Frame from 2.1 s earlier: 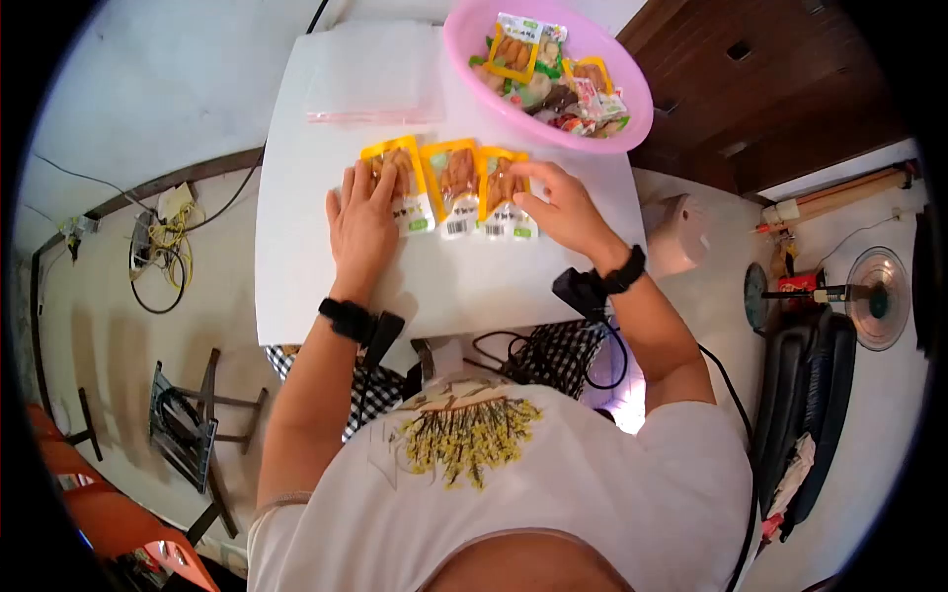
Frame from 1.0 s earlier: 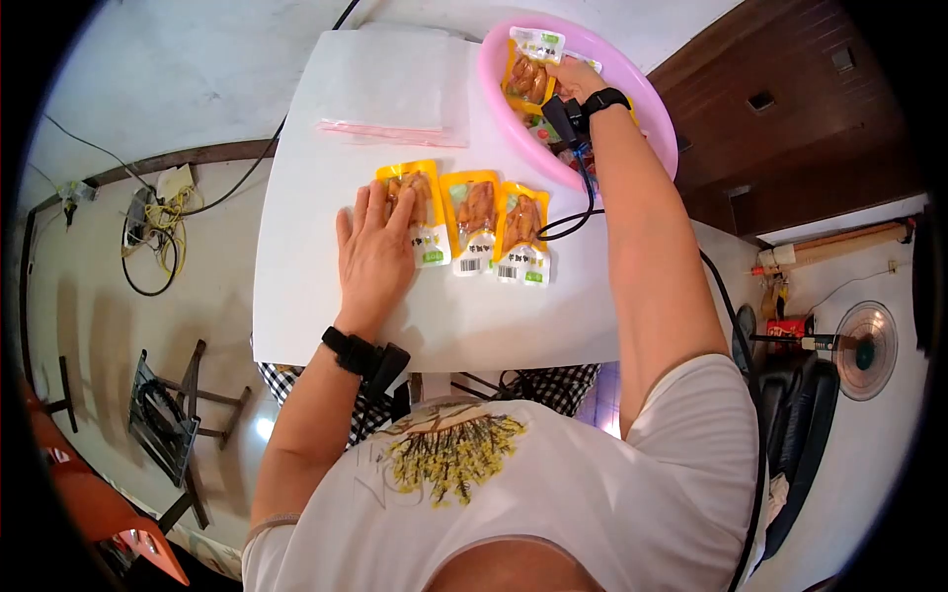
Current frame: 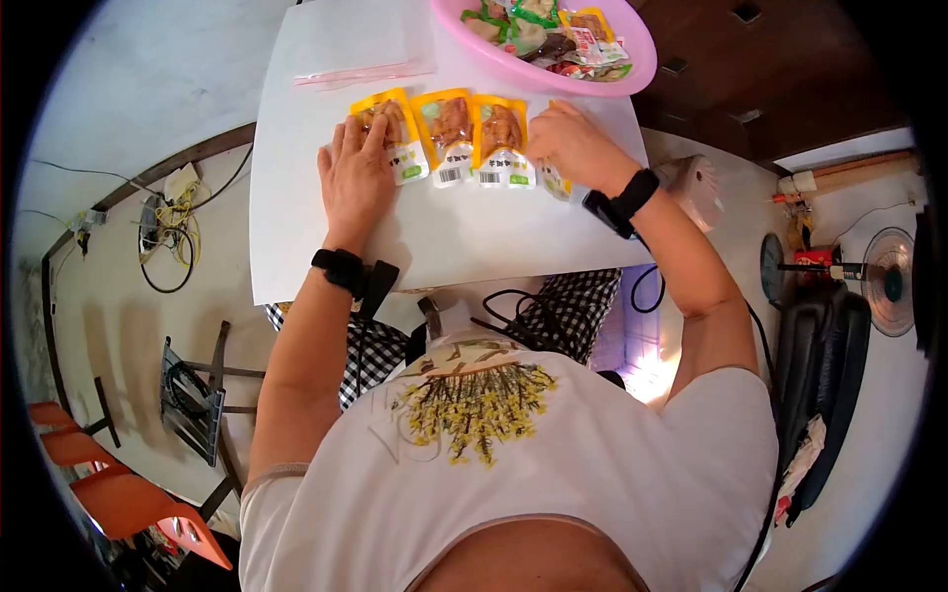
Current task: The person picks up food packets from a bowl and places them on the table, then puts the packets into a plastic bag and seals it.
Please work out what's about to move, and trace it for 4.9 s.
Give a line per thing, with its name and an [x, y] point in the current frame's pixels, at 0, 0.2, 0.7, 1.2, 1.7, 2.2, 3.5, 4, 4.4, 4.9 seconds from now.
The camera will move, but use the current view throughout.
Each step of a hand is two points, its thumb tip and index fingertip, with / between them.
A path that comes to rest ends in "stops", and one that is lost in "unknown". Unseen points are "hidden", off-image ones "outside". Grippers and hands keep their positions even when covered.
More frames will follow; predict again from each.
yellow snack packet: [552, 166] [537, 156] [524, 149] [535, 150] stops
clear zip plastic bag: [355, 37] [355, 37] [355, 37] [369, 32] [381, 24] [374, 35] [449, 192] [428, 178] [421, 175] [492, 157]
left hand: [376, 150]/[380, 117] [377, 149]/[381, 120] [349, 131]/[346, 103] [364, 76]/[369, 65] [356, 45]/[356, 45] [363, 80]/[357, 84] [467, 259]/[469, 255] [463, 262]/[462, 259] [446, 246]/[448, 243] [415, 227]/[412, 179]
right hand: [545, 158]/[542, 160] [537, 168]/[523, 133] [524, 177]/[536, 127] [571, 199]/[572, 175] [570, 197]/[569, 185] [566, 196]/[571, 185] [487, 246]/[489, 244] [488, 253]/[487, 253] [510, 250]/[546, 211] [533, 232]/[528, 218]

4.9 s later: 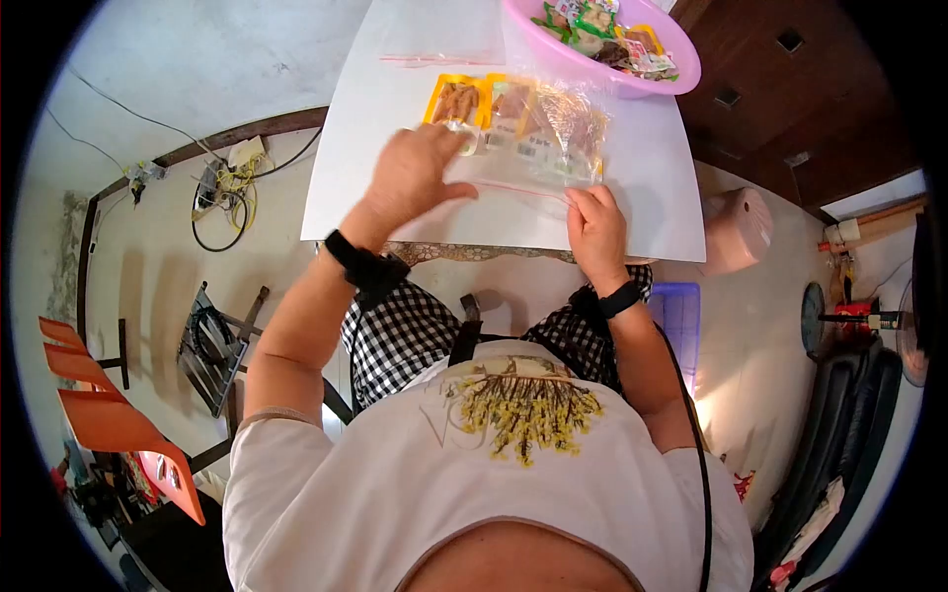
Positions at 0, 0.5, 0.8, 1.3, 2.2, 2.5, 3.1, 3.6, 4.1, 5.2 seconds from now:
yellow snack packet: [456, 108] [459, 111] [411, 111] [412, 266] [398, 185] [404, 184] [423, 144] [429, 128] hidden [417, 137]
yellow snack packet: [508, 111] [508, 111] [508, 111] [508, 111] [508, 111] [508, 111] [508, 111] [508, 111] [508, 111] [485, 74]
clear zip plastic bag: [542, 133] [539, 140] [536, 137] [447, 135] [412, 165] [413, 166] [440, 152] [446, 139] [417, 174] [436, 161]
left hand: [466, 180]/[468, 134] [441, 125]/[418, 116] [390, 123]/[387, 123] [368, 275]/[384, 259] [380, 220]/[385, 202] [382, 238]/[351, 199] [407, 186]/[410, 184] [402, 173]/[401, 177] [480, 130]/[472, 99] [468, 87]/[462, 87]
right hand: [575, 205]/[570, 191] [567, 209]/[571, 201] [564, 203]/[565, 198] [488, 182]/[487, 178] [427, 228]/[418, 222] [441, 226]/[436, 222] [461, 230]/[455, 225] [479, 204]/[471, 197] [449, 232]/[454, 229] [446, 228]/[452, 225]

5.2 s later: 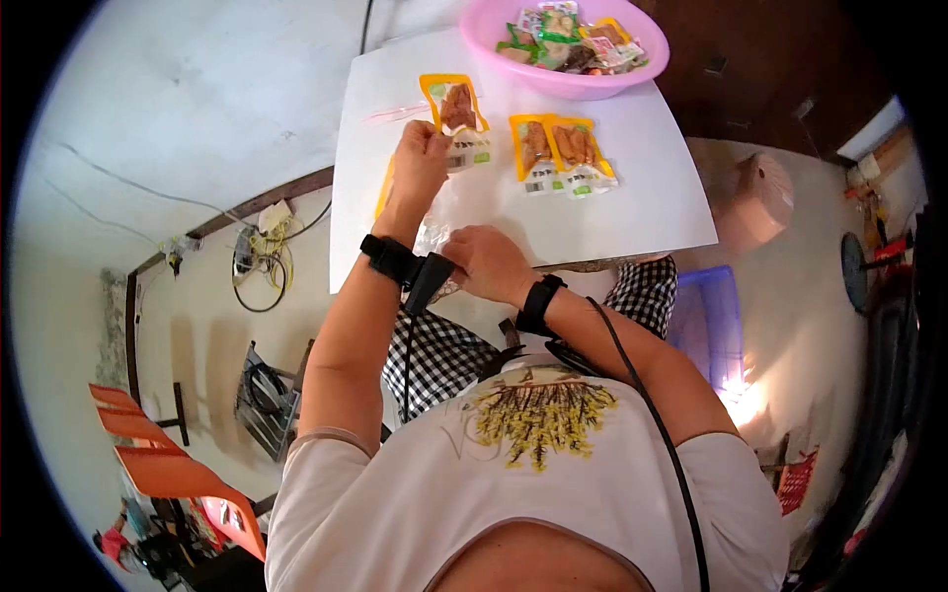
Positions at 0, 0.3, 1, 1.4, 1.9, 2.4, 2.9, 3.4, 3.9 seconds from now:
yellow snack packet: [458, 118] [336, 147] [376, 211] [327, 258] [411, 301] [447, 244] [465, 194] [473, 162] [475, 161]
clear zip plastic bag: [432, 207] [421, 211] [427, 216] [424, 215] [422, 210] [427, 203] [440, 196] [453, 185] [457, 196]
left hand: [444, 135]/[440, 135] [316, 171]/[317, 167] [371, 242]/[347, 225] [321, 272]/[320, 270] [379, 320]/[388, 301] [433, 272]/[431, 250] [468, 242]/[472, 222] [487, 207]/[481, 187] [477, 275]/[488, 268]
right hand: [452, 266]/[456, 262] [455, 258]/[460, 258] [478, 271]/[483, 270] [472, 261]/[478, 261] [462, 252]/[466, 250] [474, 249]/[470, 241] [488, 243]/[486, 236] [496, 250]/[493, 241] [569, 168]/[594, 134]

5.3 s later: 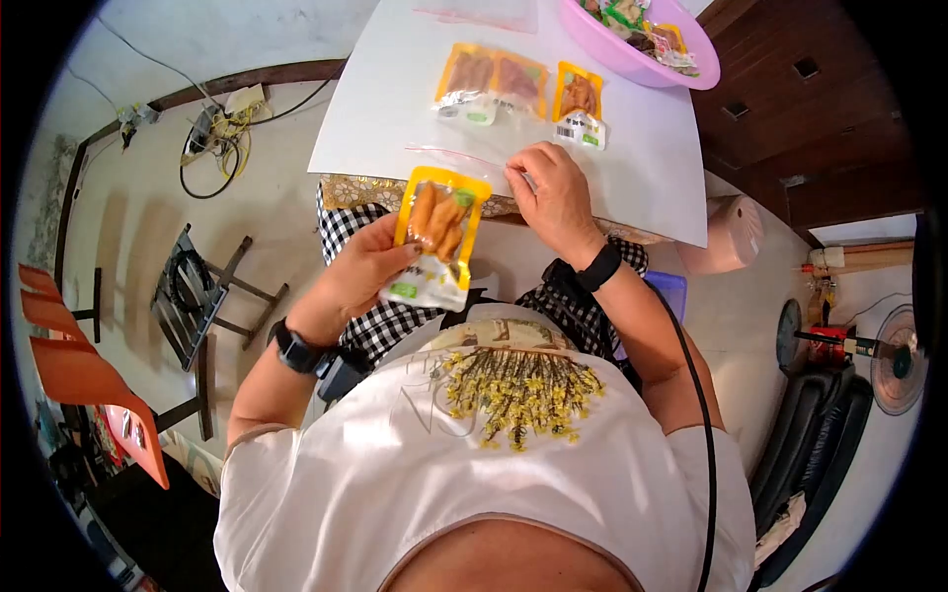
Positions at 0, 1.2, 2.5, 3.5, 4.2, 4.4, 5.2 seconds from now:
yellow snack packet: [579, 104] [579, 104] [590, 154] [583, 150] [575, 200] [526, 218] [452, 187]
yellow snack packet: [436, 235] [475, 73] stops
clear zip plastic bag: [481, 112] [489, 97] [482, 107] [482, 107] [482, 107] [482, 107] [486, 93]
left hand: [422, 252]/[436, 220] [477, 114]/[467, 91] [480, 217]/[492, 219] [505, 232]/[512, 233] [519, 235]/[521, 218] [508, 238]/[515, 215] [421, 202]/[430, 185]
right hand: [511, 174]/[515, 167] [512, 161]/[517, 152] [575, 170]/[589, 152] [573, 165]/[609, 123] [587, 146]/[579, 157] [552, 155]/[548, 166] [509, 155]/[518, 155]

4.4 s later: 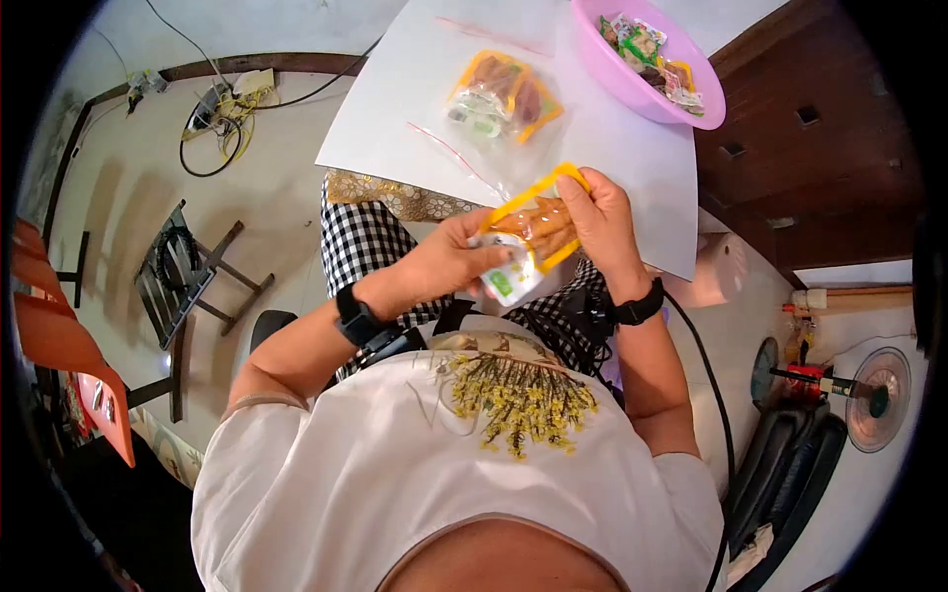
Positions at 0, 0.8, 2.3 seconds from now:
yellow snack packet: [530, 235] [463, 196] [555, 113]
clear zip plastic bag: [495, 120] [503, 109] [524, 122]
left hand: [510, 252]/[518, 231] [430, 207]/[439, 192] [439, 184]/[473, 172]
right hand: [561, 177]/[555, 188] [520, 172]/[529, 174] [532, 205]/[532, 199]

